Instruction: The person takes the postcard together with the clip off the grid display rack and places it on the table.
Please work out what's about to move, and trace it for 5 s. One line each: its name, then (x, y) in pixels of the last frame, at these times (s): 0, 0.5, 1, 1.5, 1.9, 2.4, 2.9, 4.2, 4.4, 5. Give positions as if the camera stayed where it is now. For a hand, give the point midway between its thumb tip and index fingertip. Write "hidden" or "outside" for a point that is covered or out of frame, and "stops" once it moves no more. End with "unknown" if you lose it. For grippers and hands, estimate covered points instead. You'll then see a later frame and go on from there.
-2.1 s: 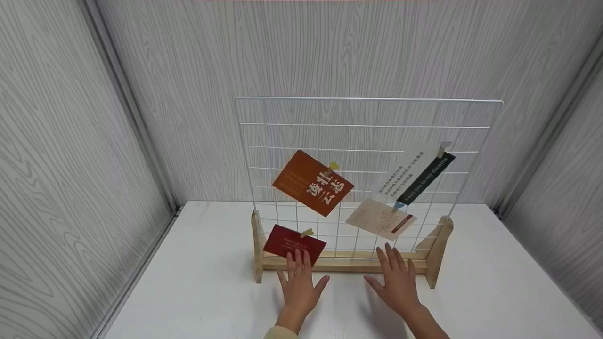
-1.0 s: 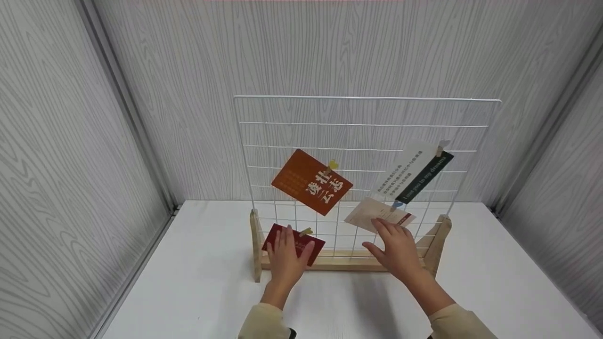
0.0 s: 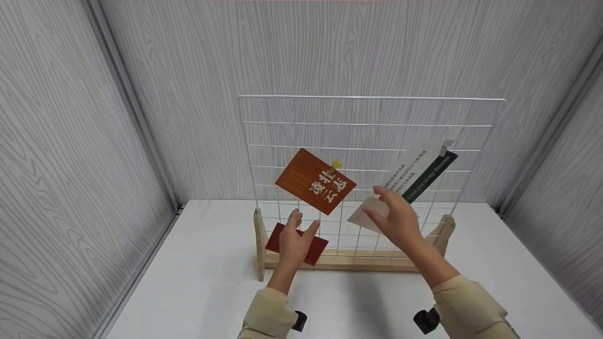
left hand: (304, 210) (303, 205) (305, 202) (306, 200) (307, 199) (305, 199) (301, 192) stops
right hand: (365, 194) (355, 178) (347, 164) (336, 161) (332, 160) (331, 158) (331, 162) (333, 163) (333, 163) (339, 165)

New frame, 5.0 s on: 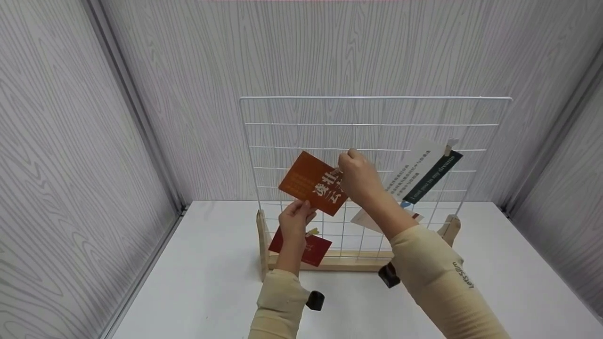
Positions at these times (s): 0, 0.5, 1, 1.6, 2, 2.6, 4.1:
orange postcard with white characters: (318, 184) (315, 186) (315, 191) (314, 197) (315, 202) (310, 213) (282, 257)
wooden clip with yellow decoration: (337, 170) (345, 168) (351, 170) (350, 177) (345, 185) (347, 200) (397, 251)
left hand: (306, 195) (303, 199) (301, 206) (301, 211) (301, 215) (295, 227) (266, 265)
right hand: (342, 166) (349, 167) (355, 169) (351, 175) (344, 180) (347, 195) (397, 247)

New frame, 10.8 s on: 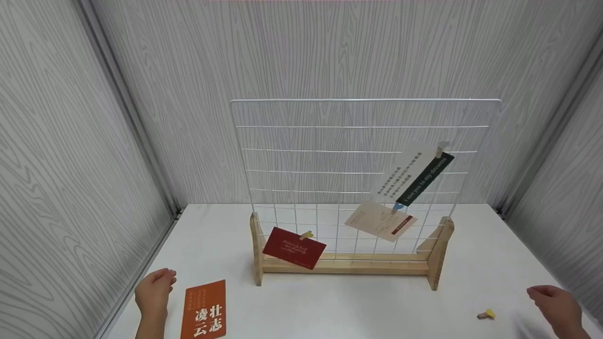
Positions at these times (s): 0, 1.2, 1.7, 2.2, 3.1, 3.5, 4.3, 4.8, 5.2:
left hand: (166, 264) (212, 210) (213, 199) (225, 190) (263, 181) (283, 179) (324, 175) (341, 177) (355, 178)
right hand: (523, 285) (527, 224) (521, 207) (514, 192) (495, 169) (483, 162) (465, 149) (456, 141) (452, 138)

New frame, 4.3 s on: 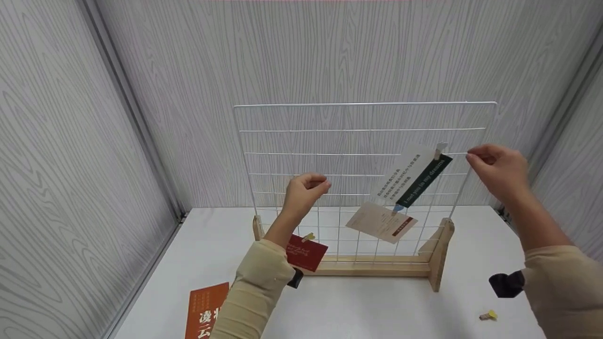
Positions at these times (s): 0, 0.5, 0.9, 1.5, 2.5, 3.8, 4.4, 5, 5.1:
left hand: (325, 178) (341, 179) (355, 181) (369, 178) (375, 177) stops
right hand: (463, 151) (453, 143) (450, 140) (442, 138) (434, 137) (435, 139) (434, 141) stops

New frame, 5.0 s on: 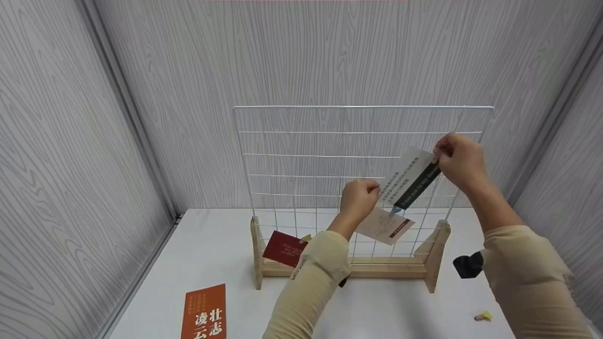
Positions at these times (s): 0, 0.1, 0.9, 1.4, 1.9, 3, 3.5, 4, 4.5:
white postcard with dark green stripe: (408, 178) (408, 178) (410, 178) (408, 176) (405, 177) (402, 183) (398, 184) (389, 184) (383, 189)
wooden clip with white decoration: (436, 156) (437, 156) (437, 157) (439, 155) (447, 153) (450, 156) (452, 160) (451, 168) (451, 176)
left hand: (376, 183) (376, 183) (376, 182) (374, 180) (371, 180) (367, 186) (359, 189) (351, 192) (346, 198)
right hand: (433, 146) (434, 147) (439, 149) (441, 146) (446, 143) (450, 142) (451, 147) (450, 155) (450, 164)

